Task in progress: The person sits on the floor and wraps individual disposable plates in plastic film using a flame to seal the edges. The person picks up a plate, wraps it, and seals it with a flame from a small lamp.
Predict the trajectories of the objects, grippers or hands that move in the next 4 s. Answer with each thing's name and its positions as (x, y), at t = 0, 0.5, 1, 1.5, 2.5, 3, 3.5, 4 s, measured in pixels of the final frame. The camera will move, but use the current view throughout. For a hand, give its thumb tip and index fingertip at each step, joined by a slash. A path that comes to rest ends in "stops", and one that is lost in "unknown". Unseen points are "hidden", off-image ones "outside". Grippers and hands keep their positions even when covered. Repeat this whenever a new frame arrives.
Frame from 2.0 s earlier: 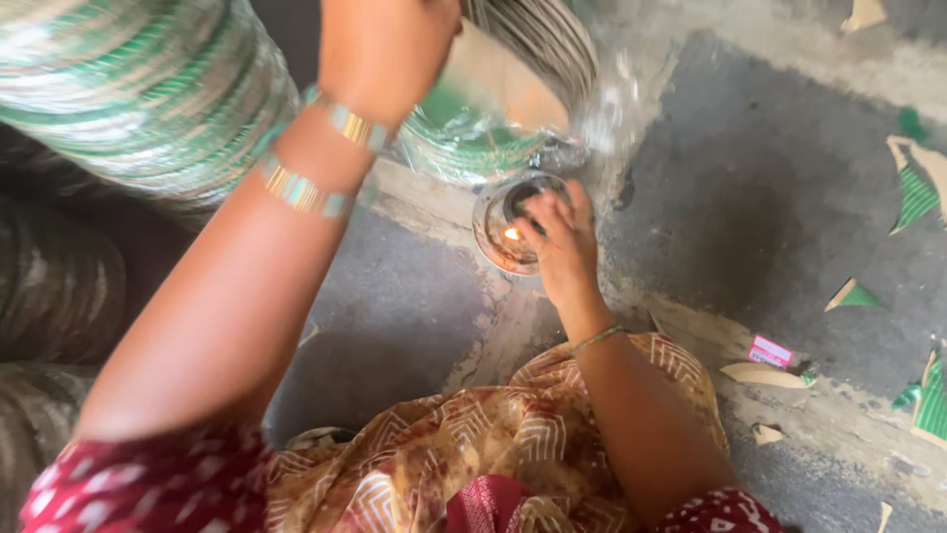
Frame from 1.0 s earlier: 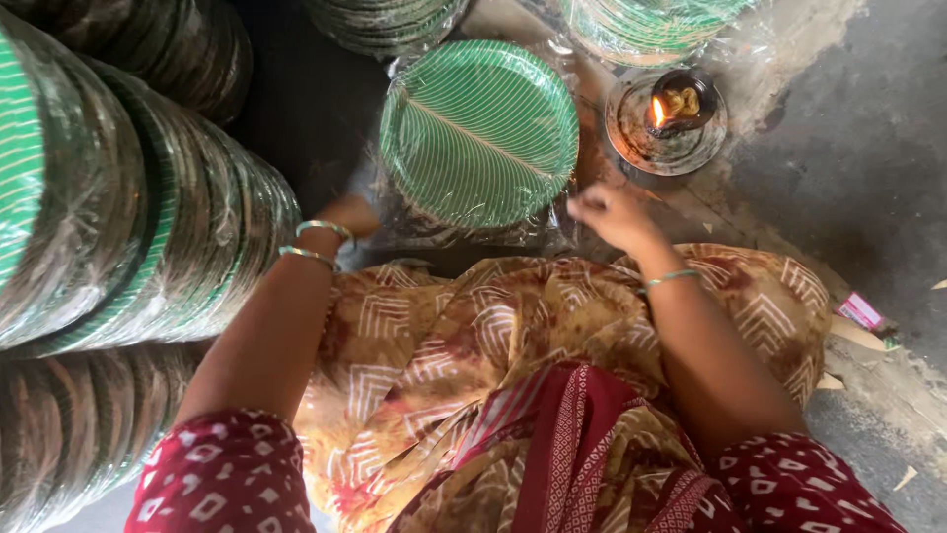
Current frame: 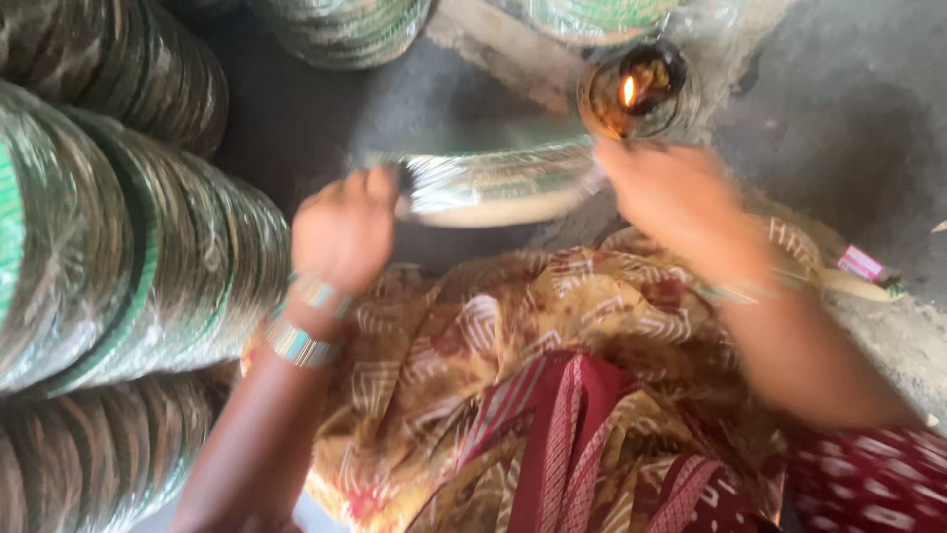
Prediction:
plastic-wrapped stack of green plates: (496, 181) (478, 30) (522, 182) (538, 179) (543, 179) (541, 184) (510, 175) (467, 141)
left hand: (375, 200)/(373, 191) (367, 77)/(366, 67) (472, 89)/(469, 86) (499, 69)/(495, 67) (404, 92)/(407, 108) (485, 178)/(455, 169) (457, 147)/(438, 133) (443, 228)/(418, 155)
right hand: (632, 176)/(625, 165) (582, 126)/(575, 140) (613, 129)/(610, 126) (629, 125)/(646, 119) (546, 107)/(554, 99) (629, 134)/(624, 134) (600, 163)/(610, 147) (544, 176)/(563, 139)

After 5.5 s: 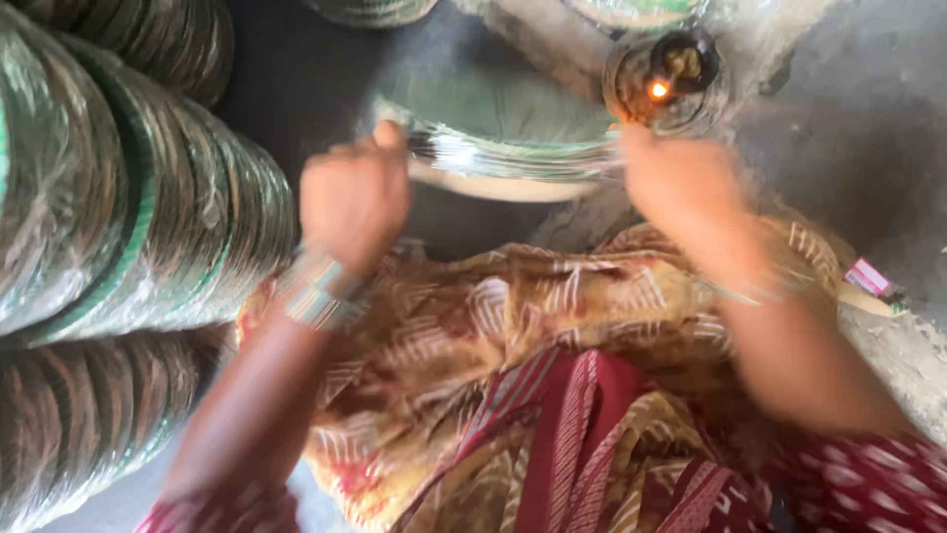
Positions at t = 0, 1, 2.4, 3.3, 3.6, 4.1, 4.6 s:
plastic-wrapped stack of green plates: (503, 133) (580, 152) (605, 158) (597, 116) (331, 62) outside hidden
left hand: (384, 154)/(378, 152) (518, 55)/(514, 54) (503, 59)/(497, 90) (535, 105)/(507, 27) (324, 152)/(315, 134) (88, 203)/outside (529, 89)/outside
right hand: (647, 135)/(665, 172) (690, 112)/(687, 107) (701, 90)/(699, 89) (744, 130)/(731, 90) (636, 95)/(594, 12) (469, 161)/(450, 138) (757, 90)/(757, 81)

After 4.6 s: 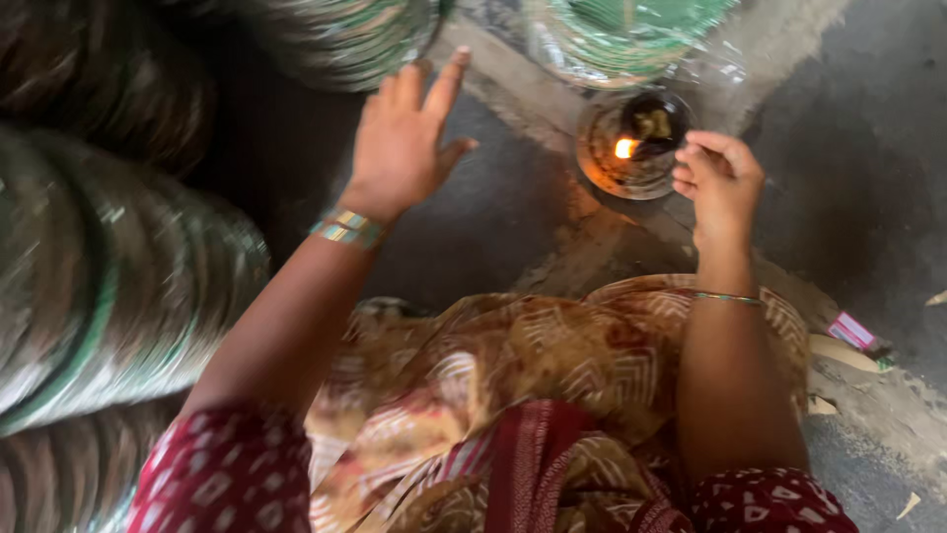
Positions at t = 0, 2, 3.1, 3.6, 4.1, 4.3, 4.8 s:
plastic-wrapped stack of green plates: (629, 27) (646, 36) (464, 165) (461, 153) (461, 148) (454, 166) (536, 32)
left hand: (464, 147)/(455, 48) outside (397, 189)/(337, 208) (408, 225)/(415, 242) (399, 206)/(409, 218) (376, 237)/(370, 229) (338, 72)/(338, 80)
right hand: (687, 139)/(687, 130) (699, 164)/(724, 130) (544, 189)/(583, 165) (540, 221)/(547, 227) (565, 189)/(559, 192) (578, 201)/(577, 187) (569, 126)/(566, 148)

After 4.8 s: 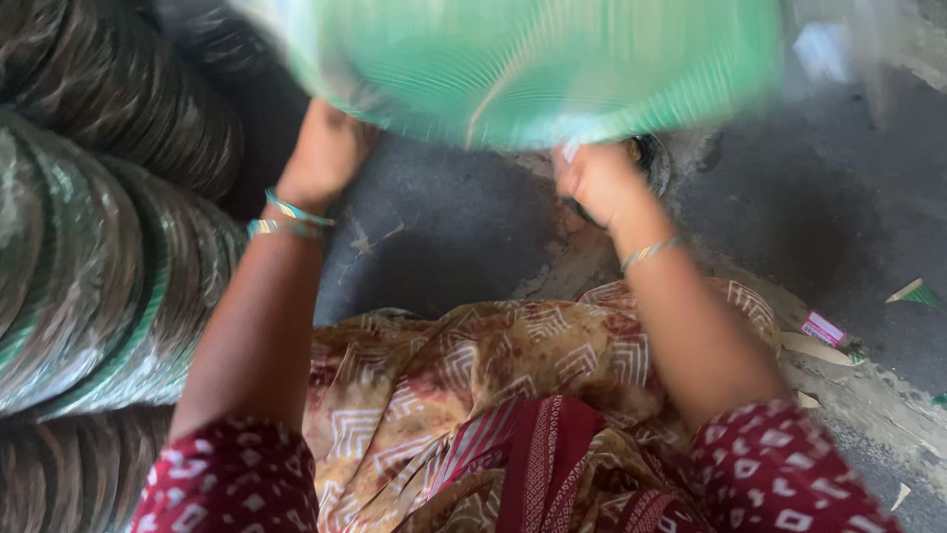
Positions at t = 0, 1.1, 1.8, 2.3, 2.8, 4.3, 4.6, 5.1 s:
plastic-wrapped stack of green plates: (533, 59) (523, 218) (513, 245) (527, 209) (515, 205) (585, 197) (474, 159) (528, 206)
left hand: (380, 89)/(378, 96) (488, 119)/(485, 122) (509, 147)/(505, 149) (469, 197)/(453, 206) (469, 188)/(447, 173) (376, 95)/(382, 88) (372, 133)/(365, 123) (459, 139)/(455, 141)
right hand: (562, 136)/(561, 155) (618, 176)/(633, 176) (525, 187)/(527, 180) (626, 171)/(622, 172) (611, 172)/(614, 170) (601, 115)/(590, 121) (588, 154)/(583, 169) (628, 161)/(622, 159)

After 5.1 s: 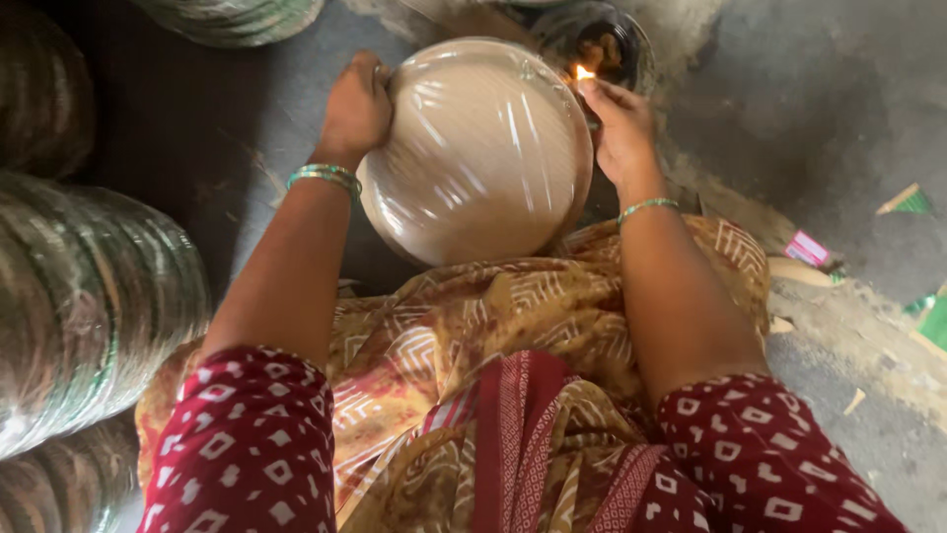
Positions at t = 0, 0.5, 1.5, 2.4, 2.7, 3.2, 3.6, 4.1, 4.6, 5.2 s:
plastic-wrapped stack of green plates: (473, 151) (487, 161) (447, 198) (468, 156) (393, 148) outside outside hidden hidden hidden
plastic-wrapped stack of green plates: outside outside outside outside outside outside outside outside outside (453, 7)
left hand: (381, 74)/(377, 76) (413, 70)/(405, 71) (388, 61)/(389, 65) (407, 139)/(365, 130) (315, 163)/(230, 33) outside outside (386, 110)/(343, 11) outside outside
right hand: (585, 88)/(578, 86) (596, 103)/(614, 100) (495, 118)/(501, 111) (579, 110)/(577, 107) (563, 149)/(560, 84) outside outside (500, 188)/(496, 161) (472, 183)/(474, 166) (542, 137)/(573, 118)

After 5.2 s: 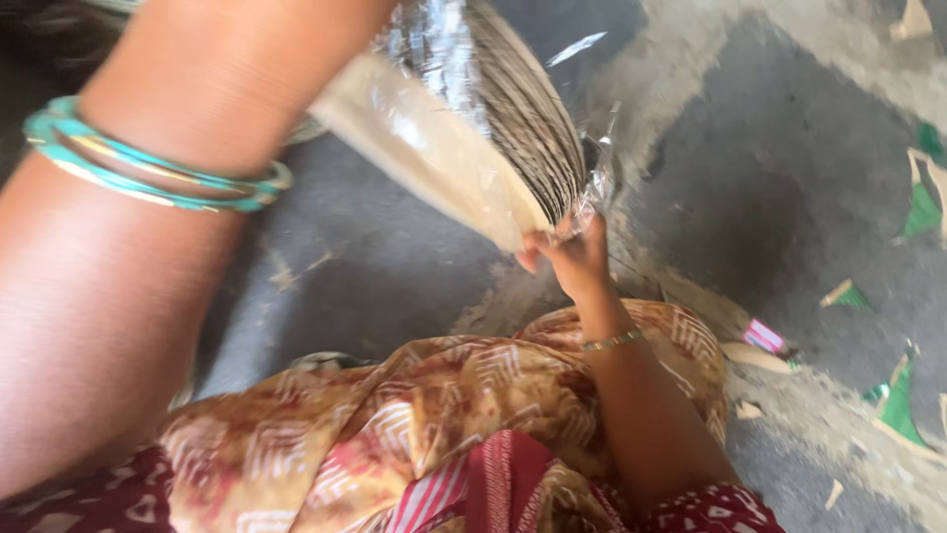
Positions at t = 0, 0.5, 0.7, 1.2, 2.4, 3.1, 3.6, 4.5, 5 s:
plastic-wrapped stack of green plates: (459, 126) (354, 208) (363, 194) (388, 213) (529, 362) (450, 258) (462, 252) (439, 308) (470, 244)
left hand: (271, 78)/(247, 44) (96, 96)/(112, 89) (182, 251)/(184, 244) (320, 243)/(239, 262) (196, 223)/(186, 210) (385, 166)/(383, 165) (427, 149)/(423, 145) (381, 204)/(387, 202) (402, 263)/(380, 236)
right hand: (533, 228)/(561, 212) (553, 129)/(540, 143) (529, 203)/(525, 206) (456, 236)/(488, 226) (582, 159)/(586, 161) (543, 201)/(540, 198) (558, 202)/(575, 203) (417, 244)/(421, 235) (570, 197)/(565, 198)

